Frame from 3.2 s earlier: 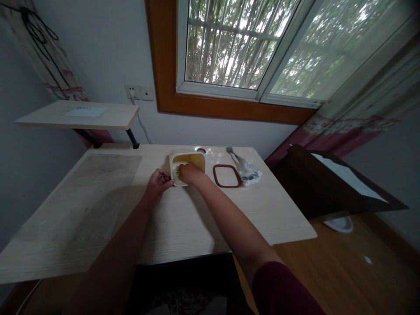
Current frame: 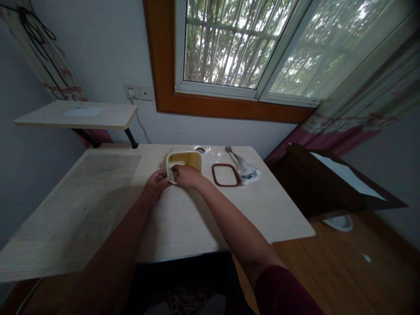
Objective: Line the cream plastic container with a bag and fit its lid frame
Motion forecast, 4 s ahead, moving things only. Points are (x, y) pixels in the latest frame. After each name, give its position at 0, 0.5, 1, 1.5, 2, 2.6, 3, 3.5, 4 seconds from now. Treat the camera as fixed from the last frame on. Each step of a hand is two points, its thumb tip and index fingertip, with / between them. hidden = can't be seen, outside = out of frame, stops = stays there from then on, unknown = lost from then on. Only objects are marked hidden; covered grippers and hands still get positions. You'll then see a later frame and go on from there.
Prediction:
crumpled white tissue: (173, 171) (187, 173) (189, 172) (179, 177) (183, 177) (186, 177) (186, 176) (181, 171) (182, 175)
left hand: (171, 178)/(166, 176) (172, 178)/(168, 177) (173, 179)/(170, 178) (174, 181)/(169, 182) (175, 182)/(171, 182) (176, 183)/(173, 182) (170, 178)/(172, 175) (166, 175)/(169, 173) (164, 176)/(165, 176)
right hand: (177, 177)/(172, 171) (191, 189)/(186, 178) (189, 188)/(187, 176) (180, 193)/(178, 178) (181, 193)/(181, 179) (183, 195)/(182, 179) (187, 191)/(184, 178) (184, 181)/(180, 174) (180, 189)/(180, 176)

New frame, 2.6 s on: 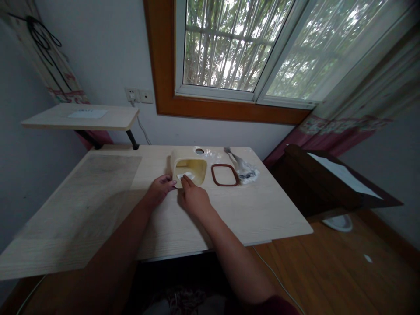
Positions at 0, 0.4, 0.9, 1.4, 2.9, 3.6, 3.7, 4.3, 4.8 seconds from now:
cream plastic container: (188, 170) (183, 168) (178, 166) (178, 167) (180, 167) stops
crumpled white tissue: (186, 177) (187, 175) (182, 171) (182, 175) (174, 176) (177, 177) (181, 177) (181, 177) (177, 177)
left hand: (176, 182)/(173, 181) (170, 177)/(172, 175) (167, 175)/(169, 172) (164, 175)/(166, 175) (168, 177)/(167, 178) stops
right hand: (183, 193)/(183, 178) (187, 190)/(184, 177) (184, 180)/(180, 174) (180, 188)/(180, 176) (173, 192)/(170, 178) (177, 192)/(174, 178) (181, 190)/(178, 177) (181, 191)/(177, 178) (177, 194)/(172, 179)

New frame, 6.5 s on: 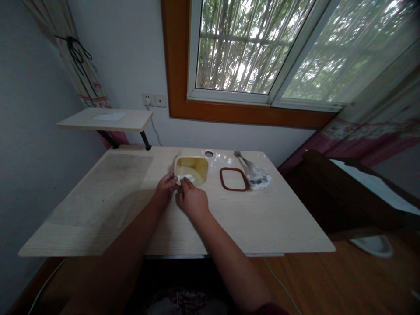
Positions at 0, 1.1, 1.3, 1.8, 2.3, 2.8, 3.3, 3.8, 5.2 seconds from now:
crumpled white tissue: (185, 179) (177, 170) (177, 170) (177, 174) (176, 169) (178, 171) (176, 171) (176, 169) (177, 174)
right hand: (182, 193)/(182, 180) (179, 173)/(180, 172) (179, 173)/(179, 171) (181, 180)/(181, 177) (179, 172)/(180, 171) (180, 178)/(179, 175) (180, 175)/(180, 174) (179, 174)/(178, 172) (179, 182)/(181, 179)

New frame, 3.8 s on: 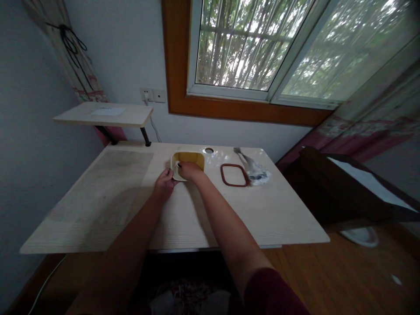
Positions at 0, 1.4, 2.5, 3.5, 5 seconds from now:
left hand: (174, 171)/(177, 168) (176, 172)/(176, 172) (176, 173)/(177, 171) (178, 173)/(177, 173) (182, 175)/(178, 177)
right hand: (181, 170)/(179, 168) (181, 178)/(182, 175) (182, 176)/(182, 173) (182, 170)/(182, 170) (190, 167)/(192, 161)

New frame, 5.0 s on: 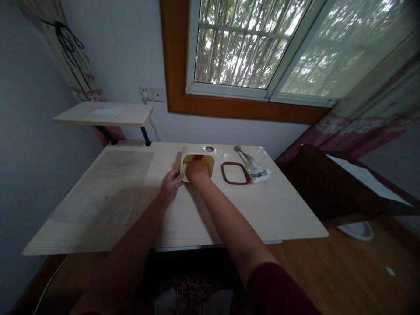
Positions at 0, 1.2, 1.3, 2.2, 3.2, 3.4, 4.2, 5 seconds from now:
crumpled white tissue: hidden (185, 165) (187, 166) (189, 168) (182, 163) (182, 163) (182, 164) (198, 174)
right hand: (191, 166)/(192, 160) (182, 173)/(185, 169) (182, 175)/(185, 171) (184, 176)/(186, 175) (181, 170)/(183, 168) (181, 169)/(183, 167) (181, 172)/(183, 169) (197, 187)/(196, 180)

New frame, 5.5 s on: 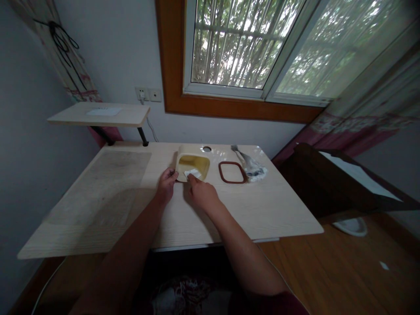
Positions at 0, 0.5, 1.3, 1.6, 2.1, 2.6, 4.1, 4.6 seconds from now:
right hand: (192, 189)/(190, 176) (188, 189)/(188, 172) (189, 187)/(188, 175) (198, 186)/(196, 175) (187, 190)/(186, 175) (188, 181)/(190, 180) (188, 172)/(189, 172) (193, 182)/(195, 180)

